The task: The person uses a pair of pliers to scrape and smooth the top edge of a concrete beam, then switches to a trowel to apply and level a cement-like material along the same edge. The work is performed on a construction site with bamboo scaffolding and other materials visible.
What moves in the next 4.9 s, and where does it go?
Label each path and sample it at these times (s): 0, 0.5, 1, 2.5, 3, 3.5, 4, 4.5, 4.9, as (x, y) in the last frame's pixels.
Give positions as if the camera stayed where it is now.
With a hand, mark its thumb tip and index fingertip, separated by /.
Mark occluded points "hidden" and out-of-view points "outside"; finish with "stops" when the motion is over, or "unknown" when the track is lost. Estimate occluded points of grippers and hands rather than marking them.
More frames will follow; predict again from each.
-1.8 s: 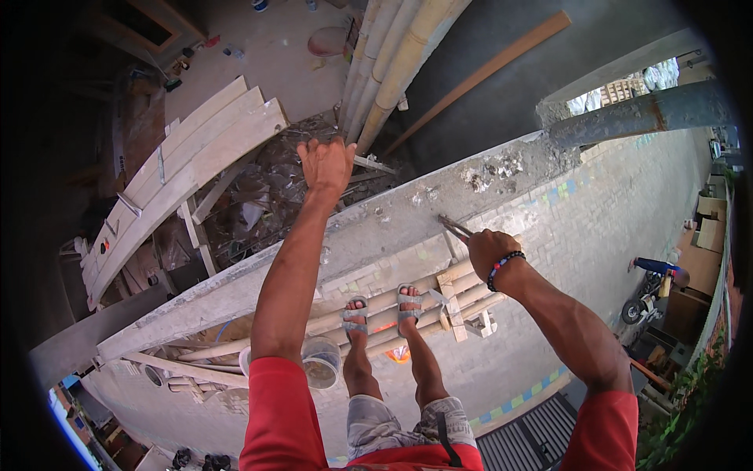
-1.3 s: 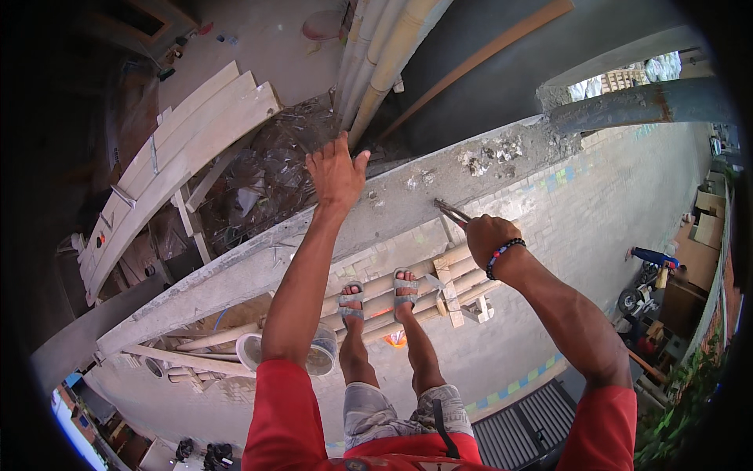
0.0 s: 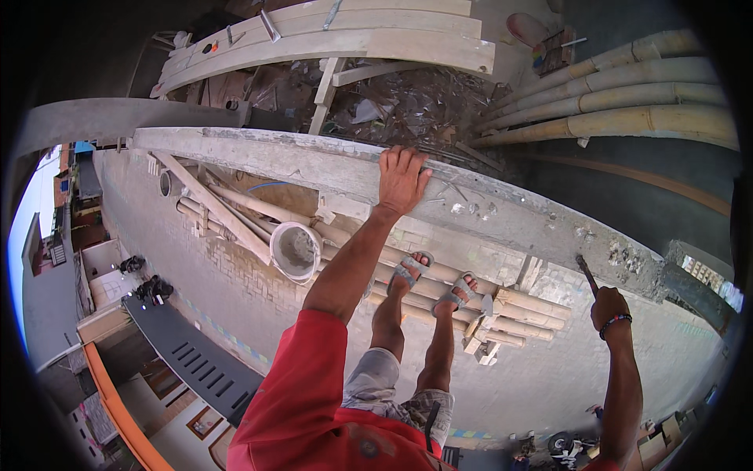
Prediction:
long pincer pliers with red bands: (588, 276) (571, 250) (550, 210) (564, 214) (577, 269) (559, 207) (542, 204) (562, 218) (553, 204)
left hand: (428, 173)/(423, 155) (434, 180)/(423, 156) (440, 179)/(427, 158) (444, 179)/(429, 159) (438, 179)/(425, 158) (438, 179)/(424, 158) (437, 180)/(424, 159) (443, 181)/(429, 159) (444, 179)/(431, 158)
right hand: (598, 301)/(601, 302) (596, 278)/(594, 270) (567, 229)/(573, 223) (589, 236)/(587, 232) (597, 300)/(595, 291) (579, 227)/(581, 221) (565, 224)/(569, 222) (590, 245)/(586, 239) (577, 224)/(579, 221)

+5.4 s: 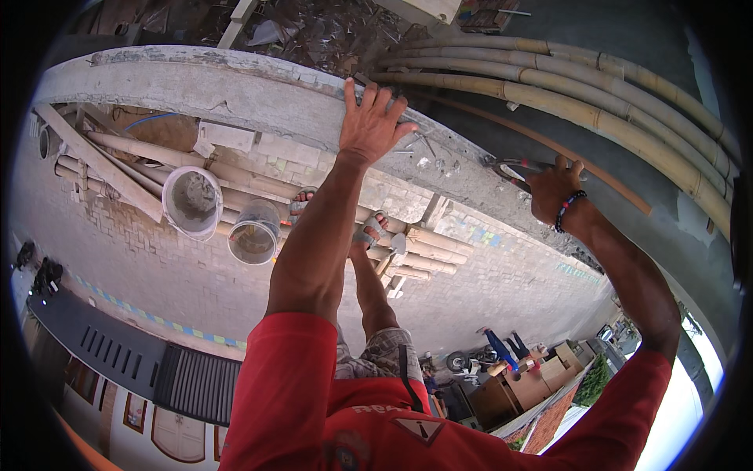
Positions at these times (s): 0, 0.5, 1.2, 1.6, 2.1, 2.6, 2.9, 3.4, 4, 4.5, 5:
long pincer pliers with red bands: (518, 173) (516, 185) (498, 169) (520, 187) (525, 195) (522, 199) (523, 200) (525, 205) (570, 199) (576, 210) (569, 214)
small metal nail: hidden hidden hidden hidden hidden hidden hidden hidden (546, 159) (555, 184) (546, 179)
left hand: (416, 128)/(402, 102) (415, 128)/(402, 102) (412, 129)/(399, 104) (415, 130)/(403, 105) (421, 128)/(409, 104) (420, 129)/(407, 105) (419, 131)/(407, 105) (421, 131)/(406, 105) (414, 139)/(400, 110) (406, 141)/(390, 109) (405, 139)/(390, 108)
right hand: (541, 199)/(541, 192) (542, 216)/(539, 208) (532, 208)/(533, 208) (542, 222)/(541, 222) (541, 227)/(540, 227) (537, 233)/(534, 231) (535, 234)/(531, 232) (535, 239)/(531, 241) (576, 231)/(576, 223) (582, 235)/(582, 231) (575, 242)/(578, 242)

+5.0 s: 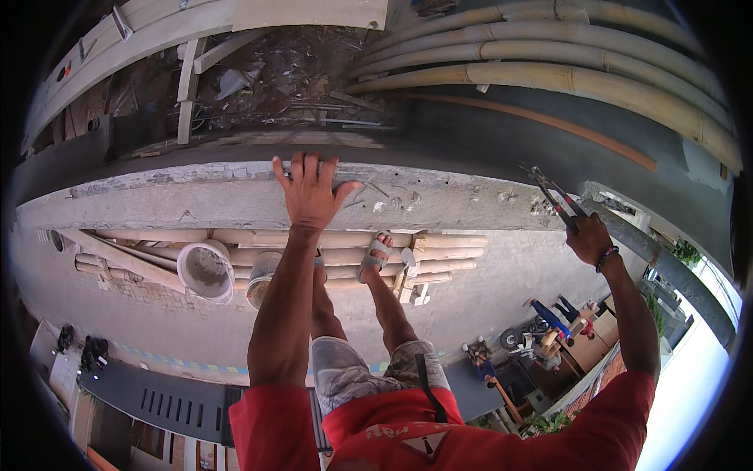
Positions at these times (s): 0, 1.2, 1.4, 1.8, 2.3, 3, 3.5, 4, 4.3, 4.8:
long pincer pliers with red bands: (560, 203) (421, 220) (416, 220) (365, 177) (309, 163) (362, 161) (325, 162) (333, 162) (357, 151) (377, 149)
left hand: (358, 185)/(333, 160) (315, 168)/(311, 151) (254, 159)/(239, 142) (269, 160)/(257, 143) (273, 159)/(261, 145) (278, 158)/(263, 141) (275, 161)/(259, 144) (276, 161)/(261, 144) (276, 161)/(259, 146) (278, 158)/(264, 142)
right hand: (572, 233)/(575, 231) (443, 262)/(444, 251) (446, 265)/(446, 250) (409, 211)/(411, 198) (350, 182)/(360, 167) (410, 196)/(410, 177) (369, 174)/(384, 159) (370, 180)/(384, 161) (403, 173)/(406, 154) (419, 176)/(417, 153)

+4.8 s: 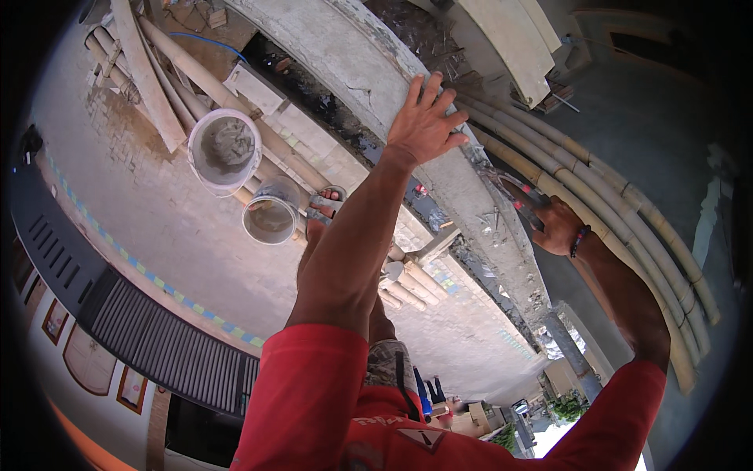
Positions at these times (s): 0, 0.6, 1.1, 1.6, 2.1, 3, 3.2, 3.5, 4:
long pincer pliers with red bands: (519, 195) (516, 181) (513, 176) (522, 193) (551, 198) (506, 266) (508, 270) (511, 270) (513, 265)
small metal nail: hidden hidden hidden hidden (517, 143) (483, 228) (481, 228) (487, 228) hidden
left hand: (465, 138)/(462, 116) (460, 139)/(458, 117) (453, 136)/(451, 113) (457, 138)/(455, 115) (453, 137)/(451, 114) (448, 134)/(445, 111) (451, 135)/(447, 111) (451, 133)/(446, 111) (459, 134)/(454, 110)
right hand: (538, 234)/(538, 219) (545, 223)/(548, 214) (530, 224)/(537, 213) (542, 241)/(549, 233) (566, 253)/(561, 249) (515, 304)/(513, 301) (518, 310)/(509, 302) (516, 306)/(515, 301) (505, 302)/(509, 298)

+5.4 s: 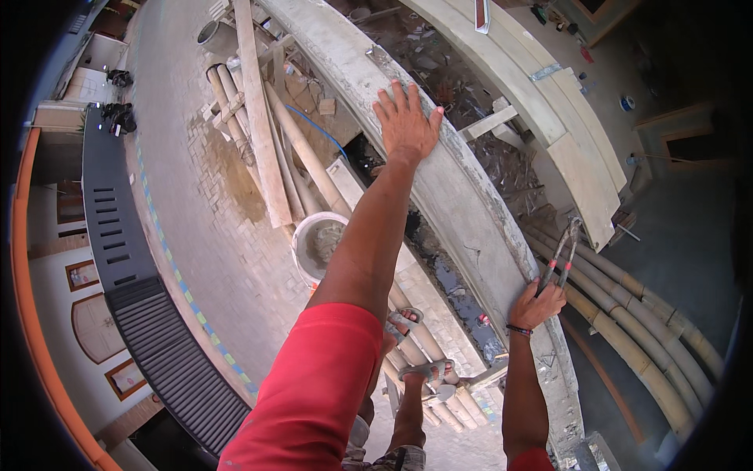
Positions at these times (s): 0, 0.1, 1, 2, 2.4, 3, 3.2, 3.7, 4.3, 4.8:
long pincer pliers with red bands: (561, 259) (563, 263) (408, 47) (381, 46) (417, 71) (520, 172) (547, 296) (544, 400) (541, 409) (540, 393)
small metal nail: hidden hidden hidden hidden hidden (505, 122) (544, 246) (538, 366) hidden hidden
left hand: (440, 108)/(408, 84) (445, 109)/(413, 85) (441, 113)/(419, 91) (444, 115)/(421, 92) (439, 116)/(417, 94) (431, 110)/(410, 88) (425, 107)/(404, 84) (419, 99)/(398, 76) unknown
right hand: (536, 280)/(545, 282) (538, 283)/(546, 286) (436, 46)/(437, 41) (409, 34)/(404, 31) (439, 102)/(445, 92) (519, 225)/(522, 220) (530, 346)/(532, 340) (525, 434)/(524, 434) (521, 443)/(522, 438) (528, 427)/(532, 423)

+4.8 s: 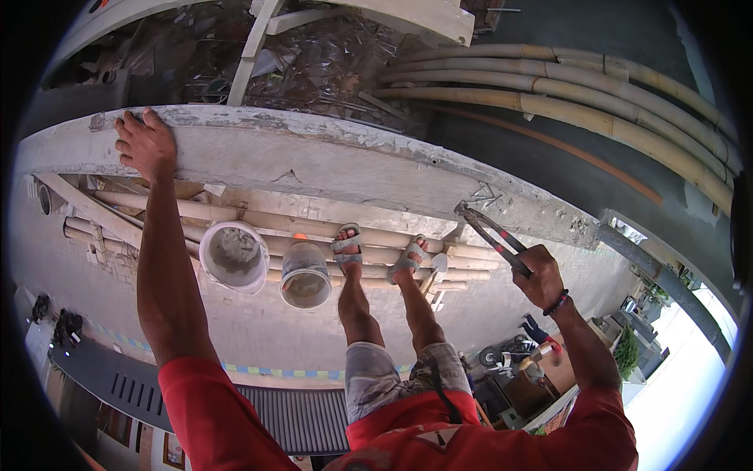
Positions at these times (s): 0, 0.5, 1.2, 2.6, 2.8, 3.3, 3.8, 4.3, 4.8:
long pincer pliers with red bands: (498, 239) (377, 179) stops
long cement-stained wooden strip: (347, 132) (347, 132) (330, 123) (468, 127) (472, 131) (459, 127) (419, 123) (419, 123) hidden
left hand: (147, 109)/(124, 113) (148, 110)/(125, 113) (146, 114)/(120, 120) (150, 112)/(126, 119) (146, 116)/(122, 122) (140, 117)/(117, 123) (138, 117)/(116, 123) (132, 108)/(110, 116) (152, 77)/(128, 70)
right hand: (519, 272)/(519, 267) (408, 209)/(406, 192) (456, 171)/(451, 139) (522, 153)/(521, 139) (514, 155)/(514, 143) (512, 151)/(511, 135) (505, 210)/(504, 197) (494, 207)/(496, 204) (495, 184)/(498, 182)

